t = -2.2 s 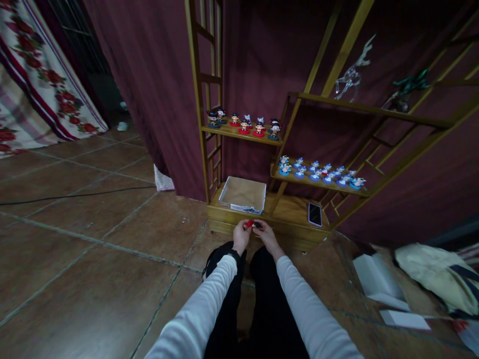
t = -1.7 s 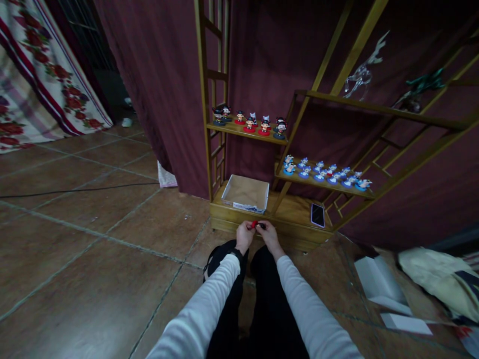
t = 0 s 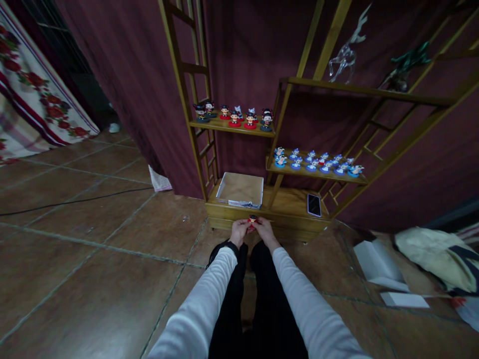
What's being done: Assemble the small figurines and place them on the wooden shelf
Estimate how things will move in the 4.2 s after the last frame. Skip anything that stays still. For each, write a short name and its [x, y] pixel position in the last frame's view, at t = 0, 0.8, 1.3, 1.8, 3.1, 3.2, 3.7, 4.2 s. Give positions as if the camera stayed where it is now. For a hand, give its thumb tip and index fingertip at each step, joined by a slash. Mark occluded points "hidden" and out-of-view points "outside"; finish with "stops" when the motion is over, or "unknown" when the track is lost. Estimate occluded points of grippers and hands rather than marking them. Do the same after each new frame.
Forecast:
left hand: [254, 221]/[252, 222] [250, 227]/[252, 216] [247, 229]/[252, 216] [247, 229]/[251, 217] [252, 224]/[251, 224] stops

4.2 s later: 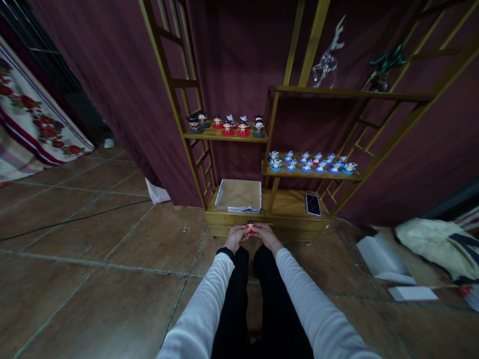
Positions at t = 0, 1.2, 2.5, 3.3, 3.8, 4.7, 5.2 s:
right hand: [251, 228]/[250, 228] [252, 230]/[252, 218] [253, 231]/[253, 224] stops

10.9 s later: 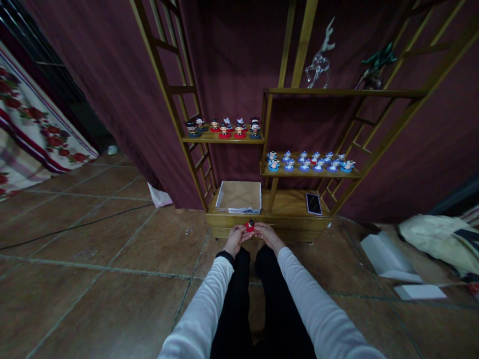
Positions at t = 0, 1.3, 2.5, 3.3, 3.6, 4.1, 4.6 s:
left hand: [248, 227]/[246, 228] [251, 227]/[250, 227] [249, 226]/[249, 227] [250, 227]/[249, 227] [252, 228]/[252, 227] [257, 235]/[254, 227] [253, 237]/[253, 225]

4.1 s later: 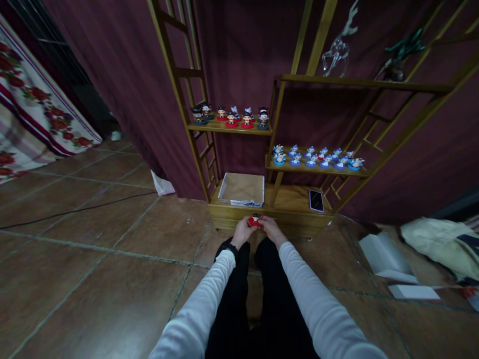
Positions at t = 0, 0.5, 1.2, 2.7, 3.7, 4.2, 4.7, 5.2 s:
left hand: [259, 228]/[256, 220] [255, 229]/[255, 218] [254, 229]/[256, 217] [255, 225]/[256, 220] [255, 221]/[254, 221] stops

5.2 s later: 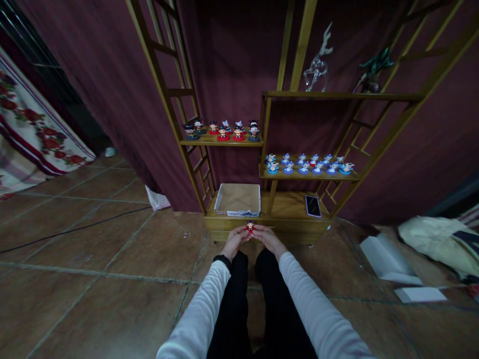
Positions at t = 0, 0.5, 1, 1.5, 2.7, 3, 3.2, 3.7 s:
small red figurine with black hair: [250, 230] [249, 228] [247, 230] [239, 223] [206, 131] stops
left hand: [250, 231]/[251, 228] [248, 229]/[249, 229] [248, 232]/[246, 227] [240, 224]/[235, 220] [206, 135]/[203, 133] [210, 138]/[202, 134] stops

